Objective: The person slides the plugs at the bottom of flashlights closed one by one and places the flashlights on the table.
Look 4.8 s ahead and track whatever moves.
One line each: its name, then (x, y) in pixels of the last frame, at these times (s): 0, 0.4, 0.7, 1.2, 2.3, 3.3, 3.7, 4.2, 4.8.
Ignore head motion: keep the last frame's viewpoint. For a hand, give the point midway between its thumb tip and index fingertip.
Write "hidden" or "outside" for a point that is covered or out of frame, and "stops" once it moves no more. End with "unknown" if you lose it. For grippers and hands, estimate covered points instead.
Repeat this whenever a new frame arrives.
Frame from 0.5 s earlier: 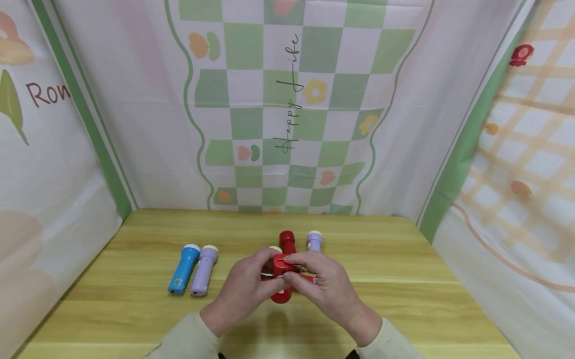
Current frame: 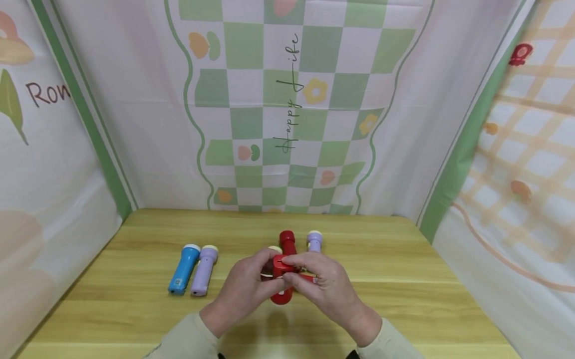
red flashlight with white rim: (282, 279) (282, 280) (282, 279) (281, 279) (280, 276) (279, 273) (277, 269) (262, 265) (243, 262)
left hand: (301, 272) (302, 272) (302, 271) (301, 273) (299, 271) (296, 267) (298, 266) (283, 262) (263, 257)
right hand: (295, 271) (294, 272) (294, 272) (293, 274) (290, 272) (291, 262) (294, 258) (296, 261) (297, 263)

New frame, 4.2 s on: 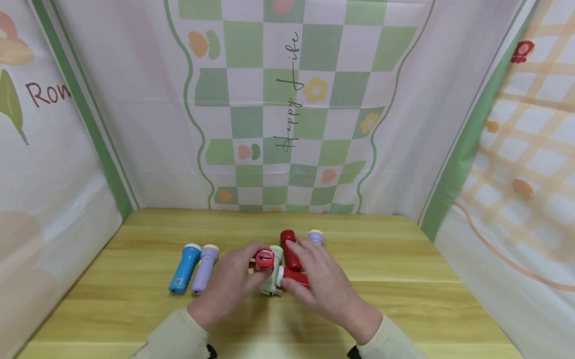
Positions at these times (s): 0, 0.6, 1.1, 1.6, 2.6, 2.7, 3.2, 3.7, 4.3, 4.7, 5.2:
red flashlight with white rim: (262, 264) (243, 261) (233, 266) (231, 271) (228, 271) (228, 271) (226, 271) stops
left hand: (284, 261) (264, 257) (250, 258) (245, 266) (246, 285) (245, 285) (240, 286) stops

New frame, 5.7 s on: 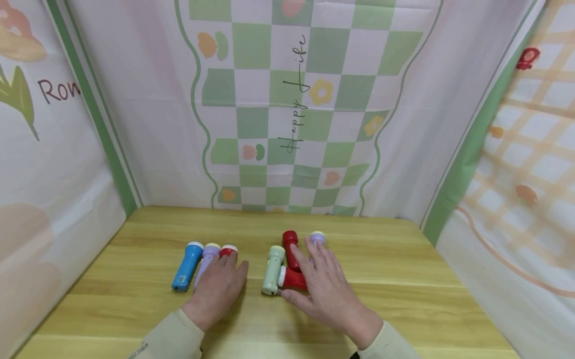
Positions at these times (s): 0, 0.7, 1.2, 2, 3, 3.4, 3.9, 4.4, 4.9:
left hand: (251, 271) (276, 274) (290, 272) (294, 273) (295, 275) (294, 277) (292, 282) (291, 286) (290, 287)

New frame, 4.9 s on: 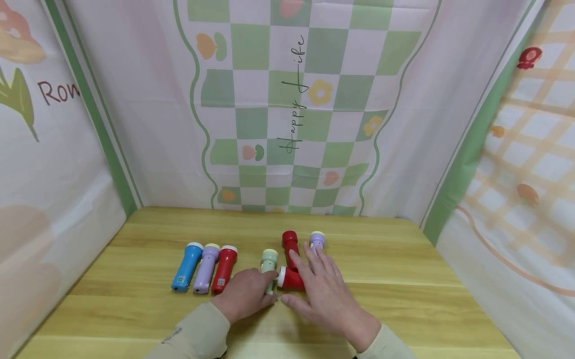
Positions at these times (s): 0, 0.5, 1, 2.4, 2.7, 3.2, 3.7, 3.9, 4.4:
left hand: (289, 287) (287, 288) (286, 288) (286, 292) (284, 288) (289, 280) (286, 272) (285, 270) (279, 265)

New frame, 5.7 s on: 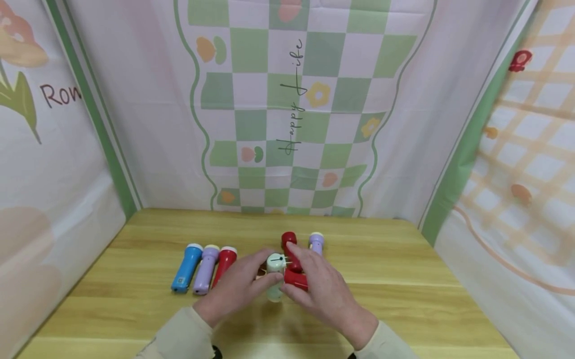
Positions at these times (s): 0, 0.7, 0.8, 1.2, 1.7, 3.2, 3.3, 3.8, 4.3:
right hand: (296, 265) (294, 266) (294, 267) (295, 270) (296, 270) (295, 278) stops

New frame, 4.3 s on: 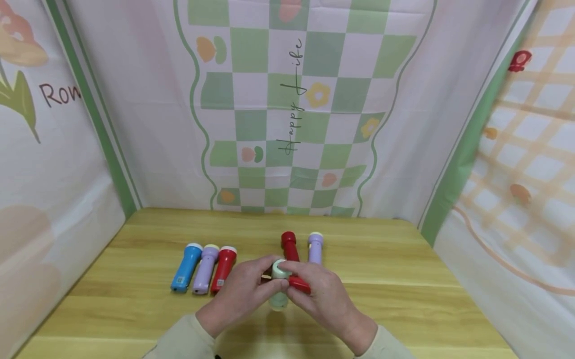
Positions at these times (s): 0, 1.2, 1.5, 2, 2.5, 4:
pale green flashlight: (279, 283) (278, 285) (277, 283) (278, 280) (279, 278) (248, 272)
left hand: (303, 275) (302, 276) (300, 275) (302, 275) (301, 273) (267, 274)
right hand: (292, 277) (289, 279) (289, 279) (288, 275) (292, 269) (301, 267)

